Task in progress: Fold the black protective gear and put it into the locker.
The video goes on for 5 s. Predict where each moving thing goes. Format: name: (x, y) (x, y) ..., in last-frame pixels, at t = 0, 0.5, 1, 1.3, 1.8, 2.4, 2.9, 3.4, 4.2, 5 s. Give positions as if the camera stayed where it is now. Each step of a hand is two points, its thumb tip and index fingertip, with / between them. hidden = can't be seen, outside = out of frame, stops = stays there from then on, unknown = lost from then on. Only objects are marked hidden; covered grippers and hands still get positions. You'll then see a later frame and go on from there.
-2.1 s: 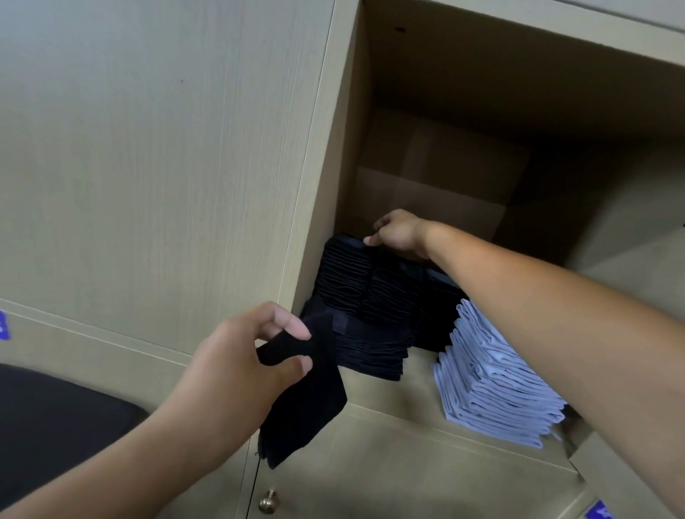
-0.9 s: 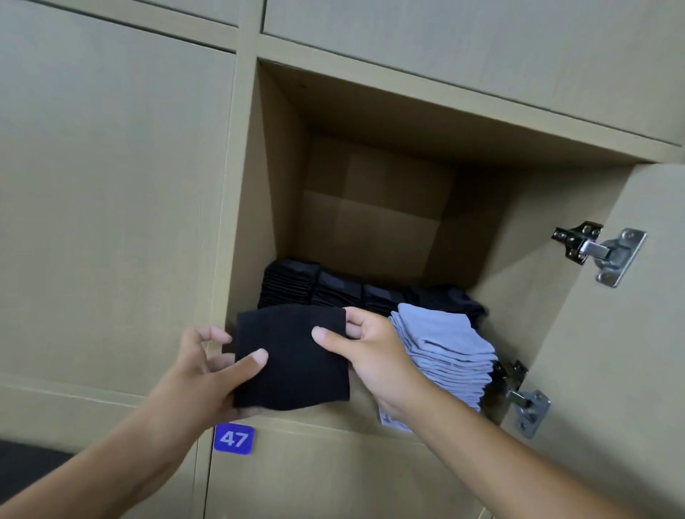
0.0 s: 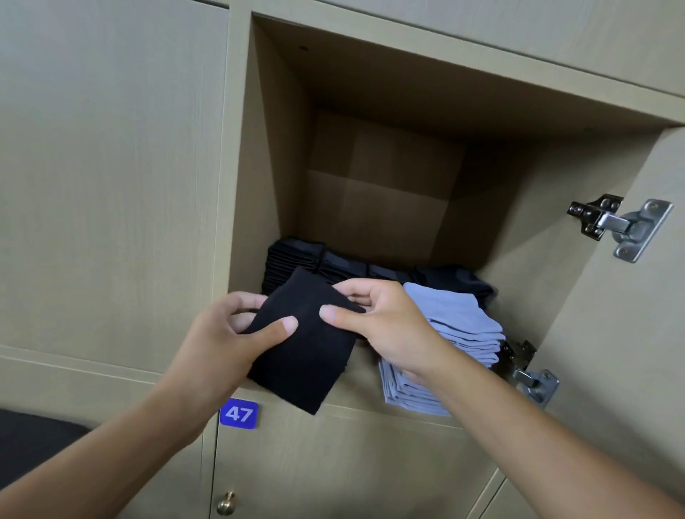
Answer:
plain black folded sleeve: (304, 340) (302, 326) (317, 313) (373, 254) (452, 239) (450, 258) (447, 272) (448, 273) hidden (464, 284)
left hand: (293, 320)/(282, 304) (268, 320)/(266, 319) (282, 332)/(270, 322) (302, 349)/(294, 345) (319, 353)/(304, 347) (324, 362)/(309, 358) (320, 365)/(307, 362) (323, 370)/(312, 362) (321, 380)/(310, 370) (281, 374)/(265, 374)
right hand: (324, 311)/(320, 300) (332, 307)/(337, 283) (331, 294)/(325, 277) (386, 247)/(380, 231) (456, 232)/(452, 218) (458, 254)/(451, 240) (454, 276)/(456, 261) (430, 263)/(445, 256) (420, 269)/(426, 268) (351, 297)/(349, 292)

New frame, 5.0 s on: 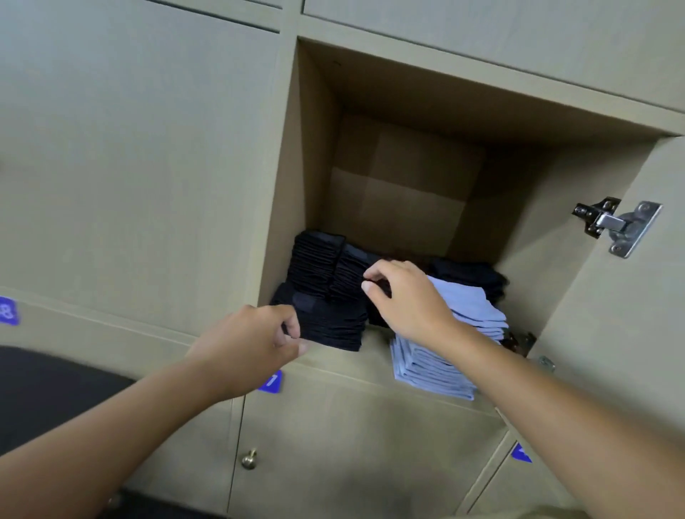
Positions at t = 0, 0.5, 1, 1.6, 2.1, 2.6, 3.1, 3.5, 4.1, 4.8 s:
left hand: (304, 341)/(290, 340) (269, 362)/(254, 359) (125, 407)/(108, 405) outside unknown
right hand: (367, 281)/(366, 278) (295, 357)/(298, 358) (209, 408)/(207, 396) (13, 477)/(14, 458) outside outside outside outside outside outside

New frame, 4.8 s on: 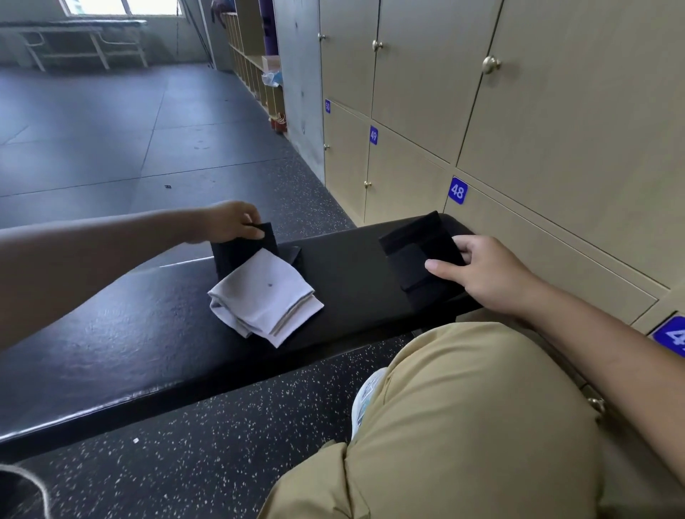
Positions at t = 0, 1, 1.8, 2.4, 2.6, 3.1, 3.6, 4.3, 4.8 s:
black velcro wrist wrap: (424, 259) (669, 216) outside outside outside outside outside outside outside
black velcro wrist wrap: (244, 248) (536, 202) outside outside outside outside outside outside outside
left hand: (263, 236)/(257, 231) (514, 189)/(502, 182) outside/(658, 222) outside outside outside outside outside outside
right hand: (426, 262)/(422, 258) (656, 224)/(646, 212) outside outside outside outside outside outside outside

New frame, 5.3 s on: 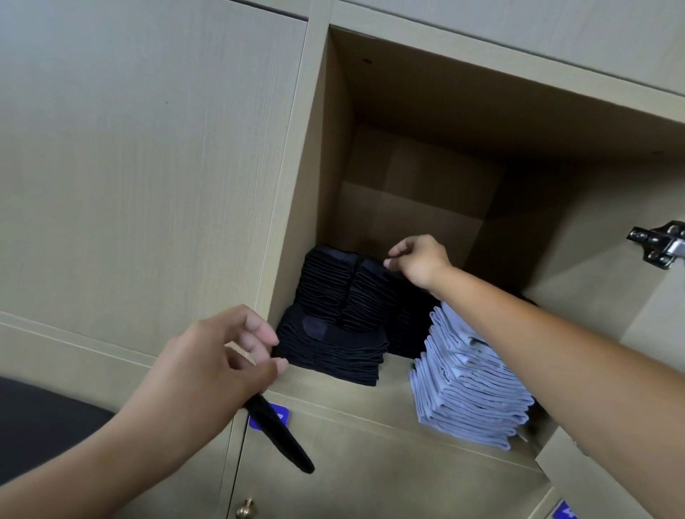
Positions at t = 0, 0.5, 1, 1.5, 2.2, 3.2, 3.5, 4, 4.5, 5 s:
black velcro wrist wrap: (278, 432) (281, 370) (298, 347) (333, 379) (336, 329) (439, 274) (436, 278) (426, 289) stops
left hand: (285, 362)/(276, 347) (278, 348)/(264, 301) (269, 335)/(247, 303) (299, 347)/(295, 327) (300, 330)/(295, 333) (347, 386)/(344, 374) (349, 398)/(345, 384) (342, 404)/(337, 392) (302, 412)/(295, 401) (244, 424)/(232, 425)
right hand: (385, 264)/(390, 258) (307, 338)/(295, 341) (315, 346)/(318, 325) (325, 354)/(332, 313) (351, 328)/(358, 309) (457, 272)/(450, 260) (453, 277)/(448, 269) (444, 282)/(443, 281) (424, 284)/(422, 267) (333, 391)/(322, 363)

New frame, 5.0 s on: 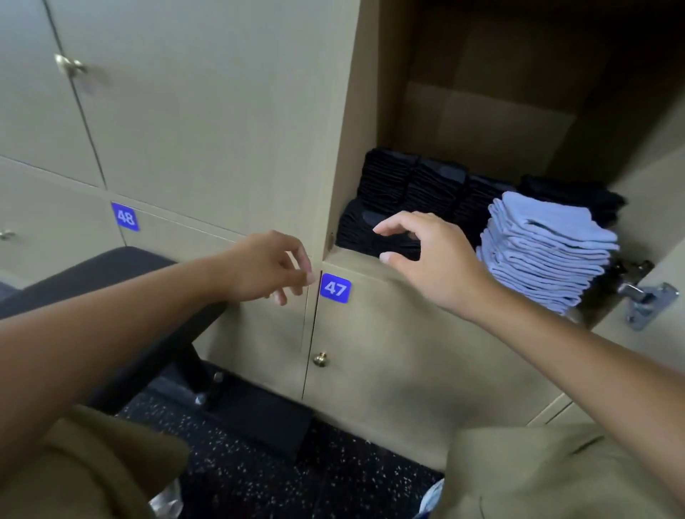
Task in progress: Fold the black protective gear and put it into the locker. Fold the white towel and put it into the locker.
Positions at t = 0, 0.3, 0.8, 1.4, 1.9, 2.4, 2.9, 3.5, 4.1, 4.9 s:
white towel with a dark spot: hidden hidden outside outside outside outside outside (77, 219) (347, 191) (520, 132)
left hand: (315, 275)/(306, 276) (294, 278)/(286, 278) (214, 312)/(206, 309) outside outside outside outside (88, 237)/(49, 222) (291, 189)/(270, 187) (436, 129)/(436, 149)
right hand: (385, 256)/(376, 234) (355, 260)/(351, 243) (269, 284)/(265, 270) (129, 317)/(122, 307) (133, 332)/(126, 321) (139, 322)/(131, 312) (62, 312)/(61, 279) (162, 192)/(176, 153) (332, 151)/(346, 136) (512, 148)/(555, 126)

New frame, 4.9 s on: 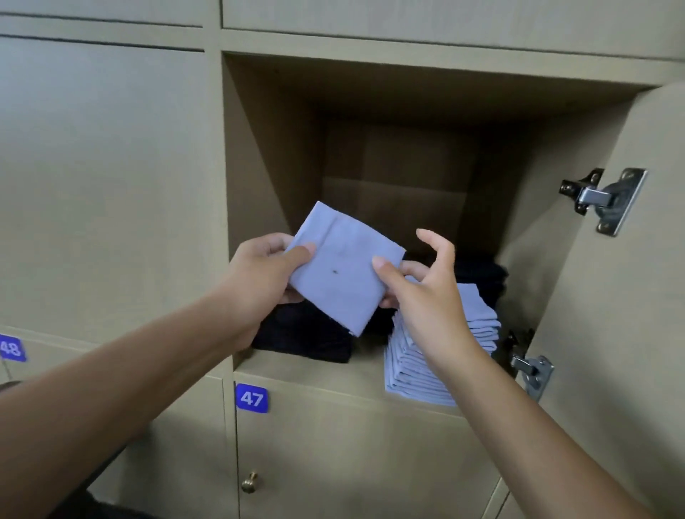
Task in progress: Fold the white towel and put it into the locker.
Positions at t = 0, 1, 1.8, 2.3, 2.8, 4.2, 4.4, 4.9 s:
white towel with a dark spot: (342, 268) (435, 269) (449, 291) (449, 293) (449, 293) hidden hidden hidden
left hand: (310, 243)/(316, 259) (407, 269)/(401, 261) (427, 291)/(421, 295) (400, 278)/(390, 285) (297, 338)/(289, 346) unknown
right hand: (378, 255)/(414, 230) (454, 270)/(463, 255) (466, 294)/(476, 309) (451, 278)/(447, 280) (347, 308)/(346, 316) outside outside outside/(9, 490)

